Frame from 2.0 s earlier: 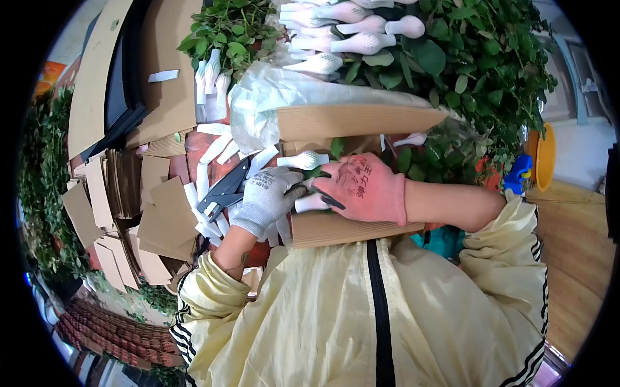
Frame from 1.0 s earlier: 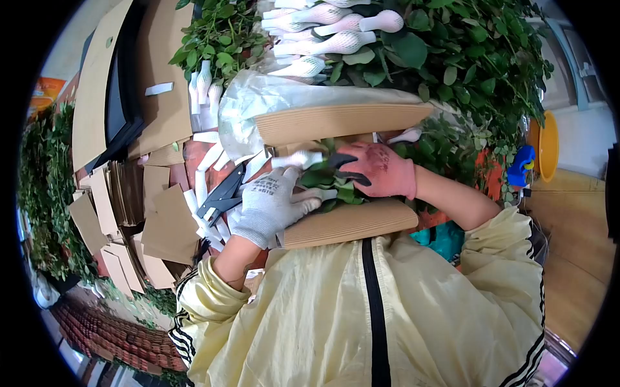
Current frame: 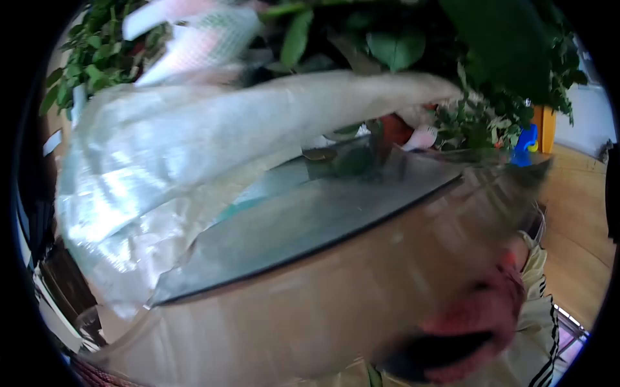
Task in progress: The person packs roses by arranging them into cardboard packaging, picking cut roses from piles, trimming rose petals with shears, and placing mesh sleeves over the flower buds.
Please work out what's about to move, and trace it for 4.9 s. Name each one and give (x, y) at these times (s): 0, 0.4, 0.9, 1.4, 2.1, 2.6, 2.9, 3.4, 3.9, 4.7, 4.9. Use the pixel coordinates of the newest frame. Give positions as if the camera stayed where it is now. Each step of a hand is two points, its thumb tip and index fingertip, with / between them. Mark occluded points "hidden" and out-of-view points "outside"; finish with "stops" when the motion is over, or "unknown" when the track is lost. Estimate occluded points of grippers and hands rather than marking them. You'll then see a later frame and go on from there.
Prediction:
pink rose with leafy stem: hidden hidden hidden hidden hidden hidden (340, 357) (290, 293) (295, 289) (288, 281) (287, 287)
white mesh bud sleeve: hidden hidden hidden hidden hidden hidden (319, 366) (270, 298) (280, 293) (213, 288) (196, 285)
left hand: outside/(244, 338) (304, 380)/(272, 328) (296, 308)/(281, 283) (295, 284)/(248, 235) (297, 272)/(300, 226) (303, 278)/(301, 226) outside/(314, 366) (323, 372)/(297, 358) (274, 309)/(251, 292) (270, 329)/(262, 311) (288, 307)/(286, 289)
right hand: (400, 319)/(389, 333) (388, 354)/(405, 361) (330, 244)/(300, 219) (319, 250)/(295, 191) (342, 227)/(333, 211) (529, 247)/(531, 212) (518, 312)/(539, 281) (318, 287)/(305, 262) (328, 267)/(328, 257) (320, 280)/(318, 256) (323, 285)/(310, 262)

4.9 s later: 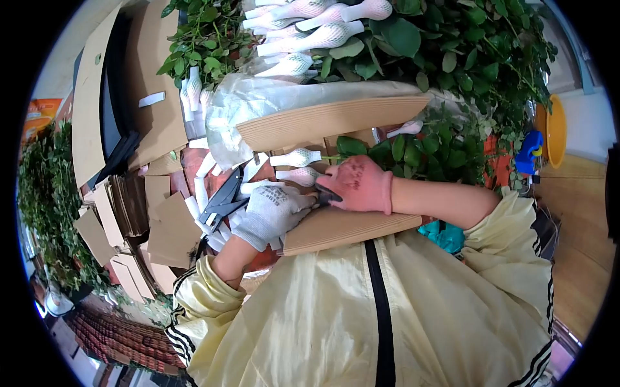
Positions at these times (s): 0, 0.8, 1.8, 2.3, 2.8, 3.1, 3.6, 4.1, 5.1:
pink rose with leafy stem: (309, 157) (309, 157) (309, 157) (311, 167) (310, 166) (303, 168) (303, 168) (337, 161) (610, 211)
white mesh bud sleeve: (299, 175) (304, 186) (248, 169) (248, 169) hidden hidden hidden hidden hidden
white mesh bud sleeve: (296, 158) (296, 158) (296, 158) (299, 170) (297, 169) (229, 180) hidden hidden hidden
left hand: (310, 209)/(311, 201) (289, 198)/(285, 189) (309, 213)/(306, 199) (310, 212)/(314, 196) (276, 180)/(276, 173) (234, 181)/(230, 172) (313, 206)/(310, 189) (324, 210)/(322, 183) (325, 206)/(338, 180)
right hand: (334, 200)/(328, 186) (337, 181)/(331, 175) (339, 193)/(326, 176) (337, 177)/(324, 161) (332, 169)/(324, 157) (332, 170)/(326, 161) (334, 167)/(318, 155) (360, 170)/(353, 140) unknown

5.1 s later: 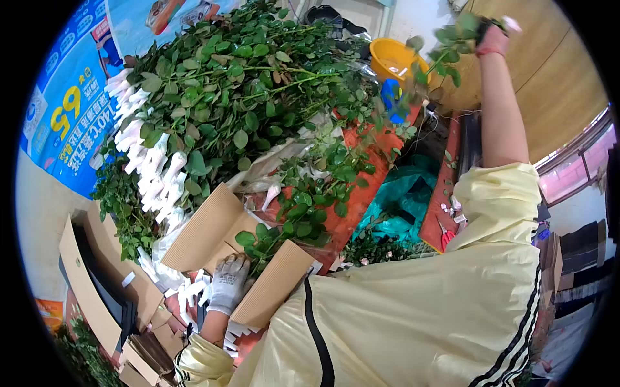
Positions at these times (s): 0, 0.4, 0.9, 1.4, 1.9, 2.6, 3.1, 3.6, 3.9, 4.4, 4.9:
pink rose with leafy stem: (240, 276) (240, 276) (240, 276) (240, 276) (243, 269) (243, 267) (237, 261) (243, 272) (242, 271) (239, 270) (237, 269)
pink rose with leafy stem: (465, 39) (533, 107) (445, 290) hidden hidden hidden hidden hidden hidden hidden hidden
pink rose with leafy stem: hidden hidden hidden hidden hidden hidden hidden hidden hidden (190, 71) outside
white mesh bud sleeve: hidden hidden hidden hidden hidden hidden hidden hidden hidden (148, 87) (159, 132)
left hand: (252, 280)/(247, 260) (244, 277)/(243, 258) (243, 278)/(242, 259) (262, 304)/(253, 290) (245, 306)/(238, 295) (238, 272)/(235, 274) (248, 282)/(251, 282) (245, 286)/(244, 283) (247, 277)/(240, 266) (242, 270)/(237, 264) (218, 280)/(213, 268)
right hand: (483, 27)/(480, 22) (576, 141)/(583, 129) (464, 290)/(458, 269) (379, 252)/(368, 246) (259, 268)/(260, 263) (255, 265)/(247, 255) (257, 251)/(245, 247) (259, 258)/(252, 259) (260, 255)/(255, 253) (198, 78)/(196, 71) outside

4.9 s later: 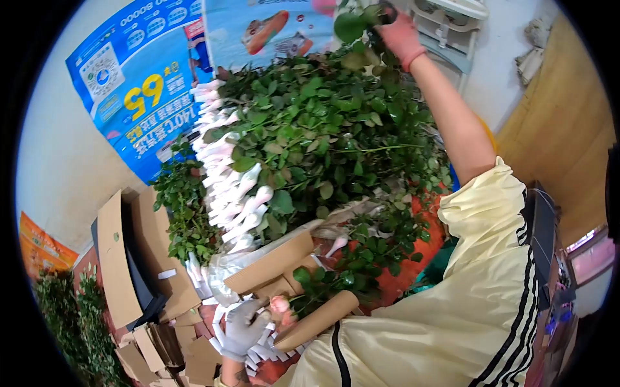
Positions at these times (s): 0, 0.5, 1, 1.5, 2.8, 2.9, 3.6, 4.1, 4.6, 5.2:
pink rose with leafy stem: (358, 24) (518, 55) (309, 284) (276, 291) (274, 281) (276, 285) (278, 293) (271, 292) (275, 299) hidden
white mesh bud sleeve: (237, 164) (251, 229) (274, 298) (268, 295) (282, 307) (286, 305) (247, 311) (247, 313) (247, 313) hidden
left hand: (267, 314)/(264, 302) (247, 311)/(235, 252) (263, 306)/(262, 295) (253, 302)/(253, 298) (271, 320)/(265, 303) (281, 314)/(276, 303) (241, 319)/(240, 310) (289, 320)/(284, 307) (285, 319)/(282, 311) (272, 305)/(273, 299)
right hand: (377, 22)/(382, 13) (525, 50)/(520, 33) (338, 276)/(323, 274) (298, 292)/(282, 282) (299, 282)/(289, 275) (297, 286)/(288, 280) (295, 288)/(284, 284) (290, 286)/(279, 281) (293, 290)/(282, 288) (296, 312)/(281, 310)

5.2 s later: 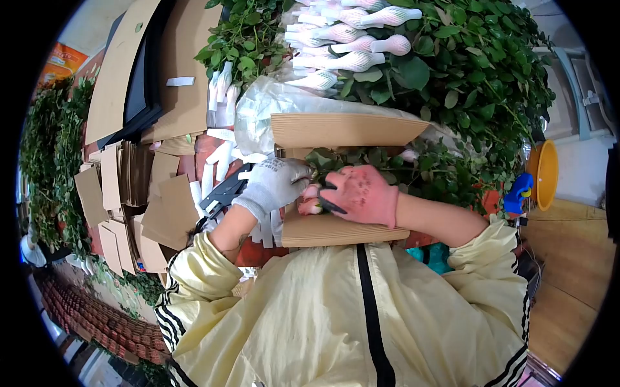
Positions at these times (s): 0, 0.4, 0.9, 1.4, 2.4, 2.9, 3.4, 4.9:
left hand: (303, 181)/(307, 173) (302, 186)/(306, 177) (282, 193)/(287, 191) (265, 220)/(273, 213) (259, 205)/(263, 195) (297, 211)/(305, 196) (314, 195)/(320, 179) (312, 203)/(313, 182)
right hand: (335, 210)/(317, 197) (326, 209)/(322, 193) (327, 203)/(314, 194) (325, 201)/(314, 195) (330, 209)/(308, 196) (334, 181)/(325, 162) (334, 182)/(330, 168) outside

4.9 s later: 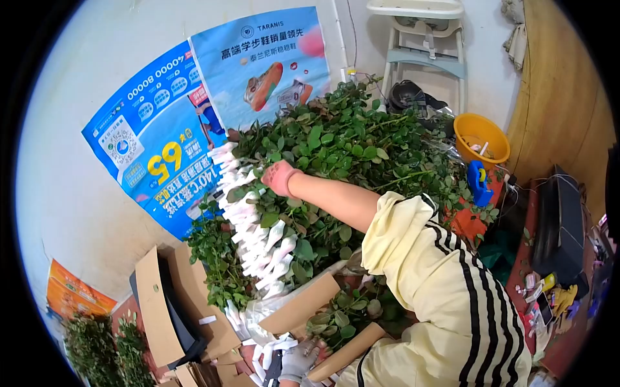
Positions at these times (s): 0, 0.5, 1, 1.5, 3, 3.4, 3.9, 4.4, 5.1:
pink rose with leafy stem: (266, 174) (427, 26) (354, 267) (310, 325) stops
white mesh bud sleeve: (240, 178) (280, 211) (351, 263) (318, 322) (297, 336) (306, 336) (292, 344) stops
left hand: (319, 349)/(315, 338) (317, 350)/(314, 339) (320, 351)/(315, 340) (319, 352)/(316, 341) (275, 344)/(271, 344) (310, 349)/(312, 338) (315, 349)/(311, 339) (320, 344)/(310, 327) (320, 341)/(312, 329)
right hand: (282, 186)/(273, 180) outside (392, 269)/(378, 265) (330, 321)/(319, 318) (329, 322)/(321, 320) (325, 321)/(317, 319) (325, 321)/(315, 319) (324, 319)/(318, 317) (331, 319)/(319, 316)

